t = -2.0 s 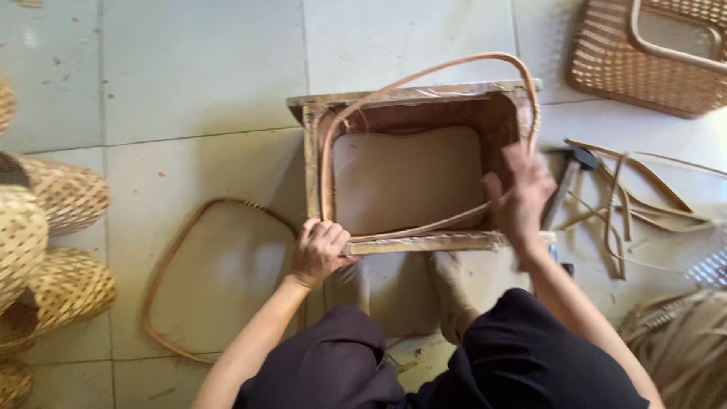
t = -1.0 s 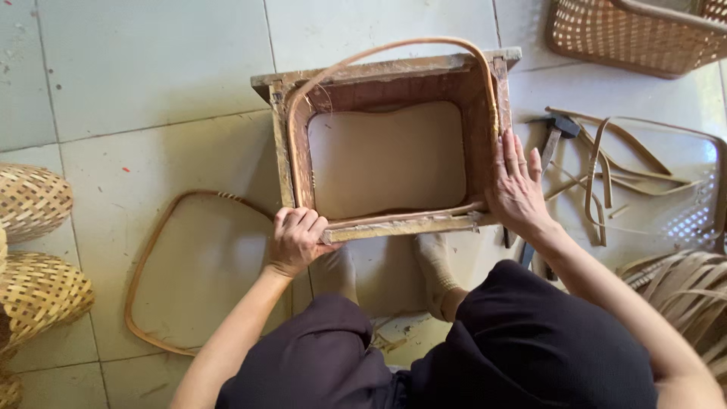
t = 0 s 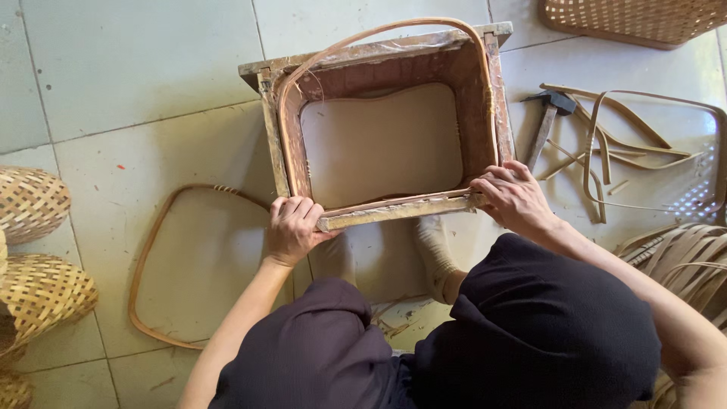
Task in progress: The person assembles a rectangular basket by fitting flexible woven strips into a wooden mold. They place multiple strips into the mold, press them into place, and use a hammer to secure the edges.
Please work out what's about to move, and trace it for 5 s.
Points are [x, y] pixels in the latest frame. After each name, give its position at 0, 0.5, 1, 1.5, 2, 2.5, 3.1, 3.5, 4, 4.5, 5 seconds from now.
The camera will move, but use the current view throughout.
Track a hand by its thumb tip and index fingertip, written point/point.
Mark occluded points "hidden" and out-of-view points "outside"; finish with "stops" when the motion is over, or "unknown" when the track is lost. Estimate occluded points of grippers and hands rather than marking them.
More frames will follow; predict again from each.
thick bamboo rim hoop: [389, 120] [385, 125] [384, 121] [385, 121] [389, 129] [385, 124] [378, 131] [383, 135] [381, 132] [379, 136] [378, 140]
left hand: [343, 232]/[316, 215] [346, 240]/[322, 227] [346, 239]/[322, 226] [347, 242]/[321, 228] [351, 245]/[323, 229] [349, 244]/[324, 231] [368, 60]/[375, 49] [373, 61]/[376, 52] [377, 61]/[381, 54] [380, 102]/[385, 95] [378, 113]/[383, 106]
right hand: [480, 208]/[471, 182] [462, 213]/[446, 190] [466, 216]/[438, 200] [486, 208]/[480, 179] [472, 204]/[457, 172] [384, 64]/[375, 54] [450, 146]/[432, 123] [480, 210]/[471, 186] [480, 108]/[484, 62] [477, 105]/[480, 65] [473, 106]/[476, 66]

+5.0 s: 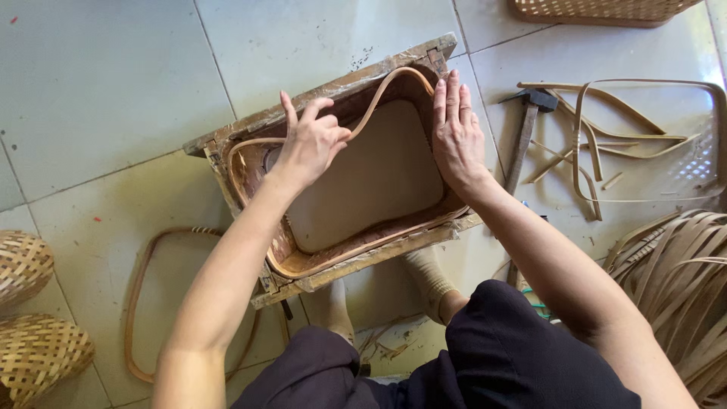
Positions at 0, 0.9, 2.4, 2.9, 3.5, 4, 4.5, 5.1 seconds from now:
left hand: [343, 145]/[348, 137] [333, 119]/[326, 116] [239, 173]/[221, 182] [247, 191]/[234, 188] [355, 135]/[324, 83] [363, 118]/[328, 94] [362, 122]/[335, 93] [369, 248]/[357, 200]
right hand: [447, 121]/[445, 80] [427, 87]/[448, 64] [326, 146]/[318, 137] [329, 149]/[320, 142] [346, 247]/[339, 222] [356, 261]/[367, 249] [344, 250]/[351, 239] [424, 265]/[396, 222]

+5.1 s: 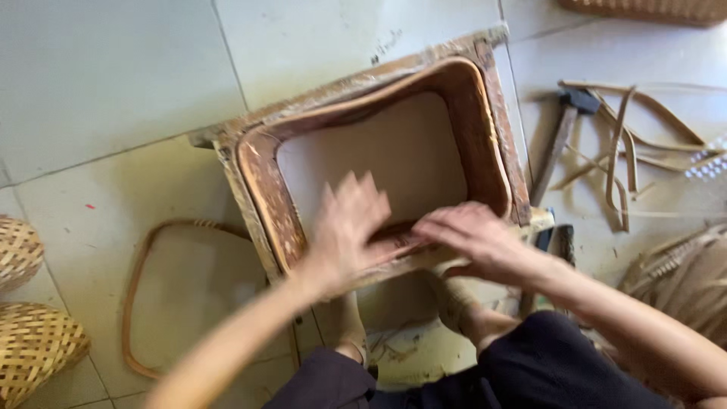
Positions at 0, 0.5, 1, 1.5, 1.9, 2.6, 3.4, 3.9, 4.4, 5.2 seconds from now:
thick bamboo rim hoop: [373, 168] [375, 169] [389, 168] [381, 173] stops
woven bamboo sleeve: outside outside outside outside outside [423, 263] [422, 258] [425, 275] hidden [384, 230]
left hand: [392, 251]/[382, 198] [391, 90]/[349, 74] [403, 278]/[411, 246] [235, 236]/[221, 214] outside [430, 287]/[440, 273] [355, 153]/[365, 119] [365, 154]/[369, 132] outside/[38, 253] [254, 211]/[242, 166]
right hand: [451, 272]/[424, 224] [493, 243]/[479, 216] [443, 264]/[427, 237] [465, 251]/[448, 214] [473, 230]/[465, 203] [716, 130]/outside [407, 170]/[416, 144] [408, 162]/[398, 143] [337, 198]/[314, 186] [407, 171]/[387, 159]

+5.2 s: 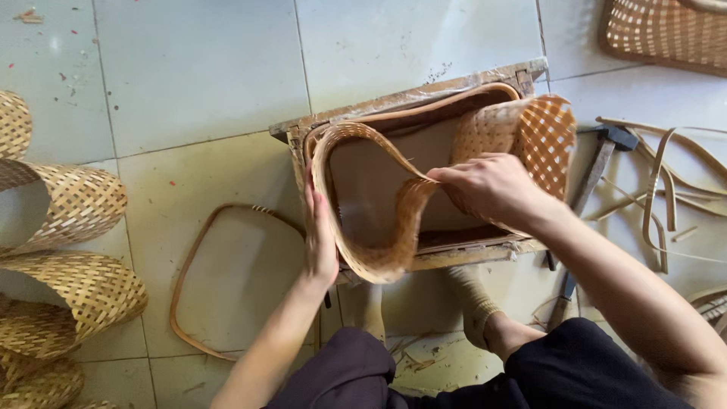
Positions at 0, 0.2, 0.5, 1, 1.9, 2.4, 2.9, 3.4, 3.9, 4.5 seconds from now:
woven bamboo sleeve: [437, 182] [429, 182] [427, 181] [418, 181] [405, 187] [403, 186] [417, 182] [412, 184] [407, 173] [410, 186]
left hand: [317, 197]/[310, 164] [321, 177]/[315, 170] [341, 173]/[323, 186] [384, 194]/[385, 165] [391, 191]/[392, 188] [434, 248]/[430, 195] [329, 155]/[317, 118] [321, 148]/[313, 110] [432, 234]/[432, 224] [418, 156]/[414, 156]
right hand: [447, 184]/[431, 172] [430, 183]/[424, 180] [413, 182]/[413, 182] [411, 185]/[407, 180] [496, 179]/[496, 154] [504, 174]/[504, 144] [398, 173]/[395, 162] [397, 154]/[404, 148] [500, 152]/[489, 128] [490, 128]/[511, 59]

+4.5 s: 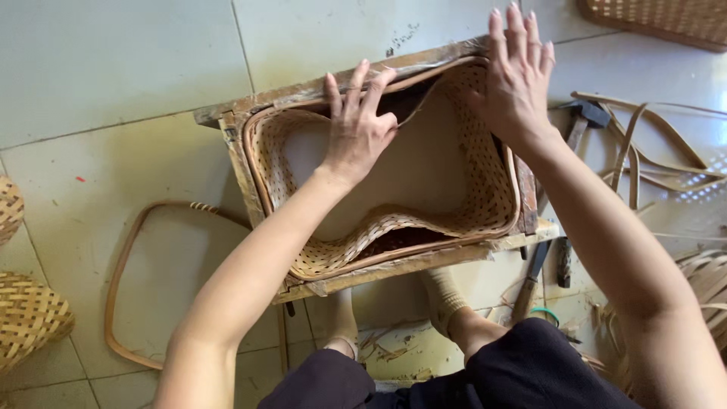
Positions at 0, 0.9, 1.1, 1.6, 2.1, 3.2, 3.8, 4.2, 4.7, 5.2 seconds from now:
left hand: [390, 130]/[385, 131] [387, 139]/[379, 145] [388, 143]/[377, 148] [391, 120]/[383, 129] [387, 139]/[393, 114] [409, 276]/[417, 221] [394, 248]/[395, 215] [386, 226]/[403, 212] [402, 131]/[382, 46] [389, 102]/[377, 53]
right hand: [472, 94]/[502, 8] [485, 139]/[508, 121] [484, 136]/[500, 126] [490, 131]/[498, 123] [495, 79]/[499, 32] [513, 253]/[490, 204] [416, 239]/[404, 217] [510, 248]/[479, 210] [392, 162]/[389, 157] [365, 141]/[367, 141]

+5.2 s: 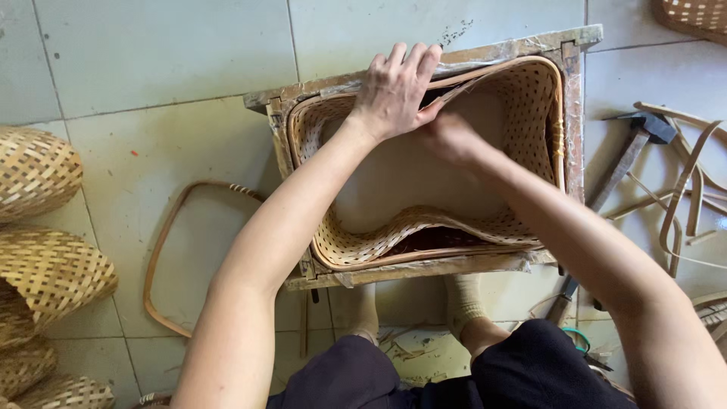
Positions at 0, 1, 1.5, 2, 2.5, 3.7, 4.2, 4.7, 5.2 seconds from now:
woven bamboo sleeve: [427, 167] [424, 170] [418, 171] [426, 162] [426, 165] [426, 171] [443, 180] stops
thin bamboo rim hoop: [699, 195] [699, 195] [699, 195] [699, 195] [699, 195] [699, 195] outside hidden [534, 145]
left hand: [436, 100]/[429, 49] [443, 96]/[426, 52] [436, 97]/[423, 55] [434, 278]/[441, 224] [435, 282]/[445, 241] [448, 91]/[437, 51] [440, 146]/[446, 118] [523, 16]/outside [506, 263]/[521, 242]
right hand: [408, 139]/[408, 139] [413, 130]/[407, 118] [408, 119]/[401, 95] [416, 219]/[404, 216] [421, 238]/[407, 229] [534, 186]/[503, 169] [693, 199]/[700, 204] [542, 240]/[548, 230] outside

